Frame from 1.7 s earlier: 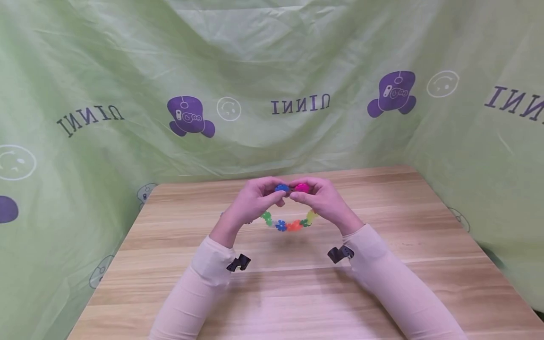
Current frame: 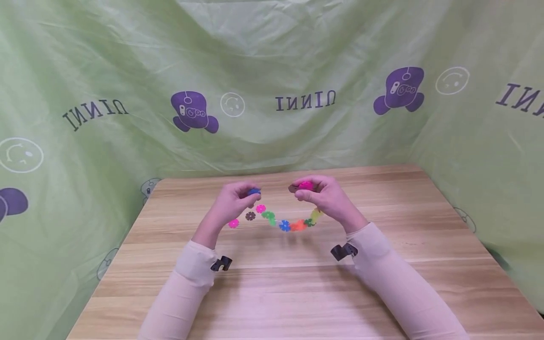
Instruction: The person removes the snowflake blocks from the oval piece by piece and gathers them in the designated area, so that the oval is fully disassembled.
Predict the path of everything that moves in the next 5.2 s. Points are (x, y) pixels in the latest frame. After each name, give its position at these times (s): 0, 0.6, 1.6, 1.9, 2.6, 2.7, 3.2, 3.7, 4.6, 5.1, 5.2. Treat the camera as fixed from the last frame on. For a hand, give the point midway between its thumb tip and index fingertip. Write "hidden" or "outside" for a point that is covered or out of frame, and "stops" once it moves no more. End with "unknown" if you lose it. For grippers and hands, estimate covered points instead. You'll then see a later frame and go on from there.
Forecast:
curved chain of colorful snowflake blocks: (303, 225) (304, 223) (303, 223) (301, 226) (297, 229) (293, 232) (292, 231) (296, 230) stops
blue snowflake block: (254, 192) (253, 218) (250, 231) stops
brown snowflake block: (293, 188) (293, 187) (292, 187) (288, 192) (287, 192) (284, 190) (275, 186) stops
pink snowflake block: (305, 186) (305, 185) (304, 185) (302, 189) (301, 189) (297, 188) (289, 185) stops
left hand: (260, 195) (255, 217) (264, 197) (278, 193) (289, 194) (286, 191) (276, 188) (282, 191) (282, 189) (277, 187) (277, 187)

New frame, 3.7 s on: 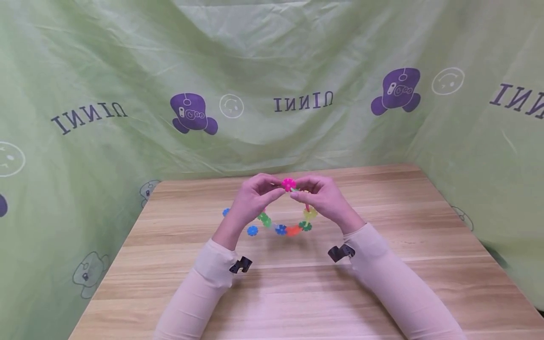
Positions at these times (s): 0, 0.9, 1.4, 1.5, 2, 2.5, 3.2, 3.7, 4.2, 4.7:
brown snowflake block: (280, 184) (280, 184) (280, 183) (278, 183) (270, 184) (264, 200) (262, 214) (268, 218) stops
left hand: (284, 189) (284, 187) (279, 186) (279, 186) (272, 186) (268, 202) (265, 217) (265, 203) (279, 192) (289, 192)

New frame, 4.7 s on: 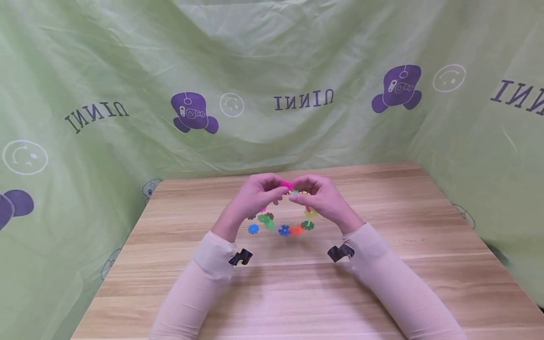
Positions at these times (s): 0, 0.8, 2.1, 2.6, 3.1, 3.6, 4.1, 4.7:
curved chain of colorful snowflake blocks: (302, 228) (311, 217) (316, 216) (316, 216) (314, 217) (308, 217) (303, 217) (296, 220)
pink snowflake block: (286, 185) (283, 189) (272, 188) (272, 198) stops
light green snowflake block: (294, 192) (293, 190) (298, 188) (298, 190) (295, 191) (288, 193) (283, 195) (274, 188)
yellow snowflake block: (305, 193) (304, 187) (310, 188) (310, 189) (306, 191) (301, 193) (294, 194) (282, 185)
left hand: (289, 190) (290, 190) (275, 189) (271, 198) (269, 197) (282, 193) (287, 199) (276, 191)

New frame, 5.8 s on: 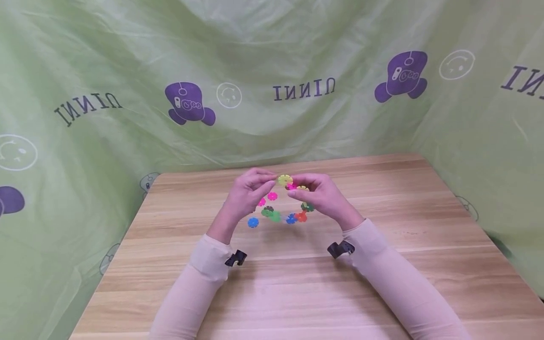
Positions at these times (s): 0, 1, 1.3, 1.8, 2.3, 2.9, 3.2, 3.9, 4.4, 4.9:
light green snowflake block: (275, 180) (274, 199) (276, 200) (280, 204) stops
yellow snowflake block: (285, 179) (289, 184) (291, 183) (289, 185) (285, 186) (282, 189) (278, 191) (273, 185) (279, 197) (282, 215)
left hand: (275, 182) (278, 201) (279, 202) (273, 195) (278, 183) (288, 191) (287, 194) (280, 188) (282, 200) (283, 214)

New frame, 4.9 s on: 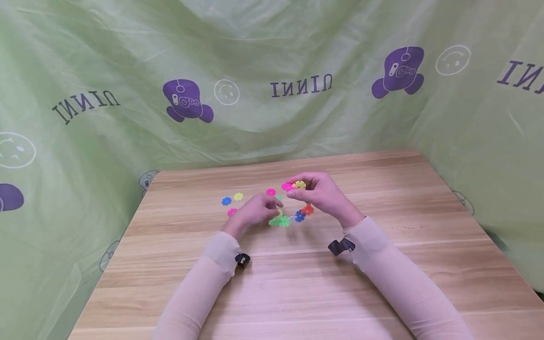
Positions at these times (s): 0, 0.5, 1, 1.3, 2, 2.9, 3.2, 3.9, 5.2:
pink snowflake block: (287, 187) (287, 188) (286, 189) (287, 188) (278, 181) (278, 179) (278, 175) (254, 181) hidden
yellow snowflake block: (299, 185) (299, 186) (298, 187) (299, 186) (288, 177) (287, 178) (288, 176) (291, 176) (286, 179)
left hand: (281, 211) (275, 205) (281, 189) (287, 190) (281, 185) (280, 183) (279, 179) (259, 183) (285, 181)

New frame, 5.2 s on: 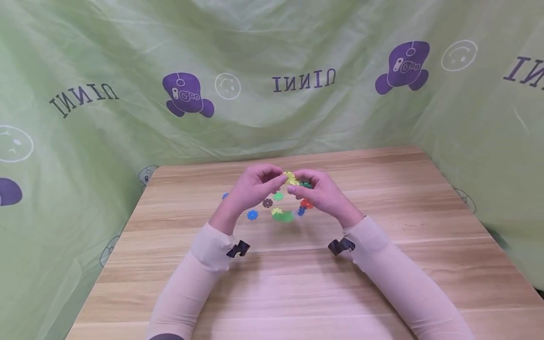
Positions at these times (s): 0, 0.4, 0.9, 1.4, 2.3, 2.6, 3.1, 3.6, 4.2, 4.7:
yellow snowflake block: (288, 177) (285, 179) (278, 182) (268, 196) (265, 220) stops
left hand: (287, 178) (292, 183) (288, 186) (273, 198) (269, 214) (272, 202) (290, 191) (284, 181) stops

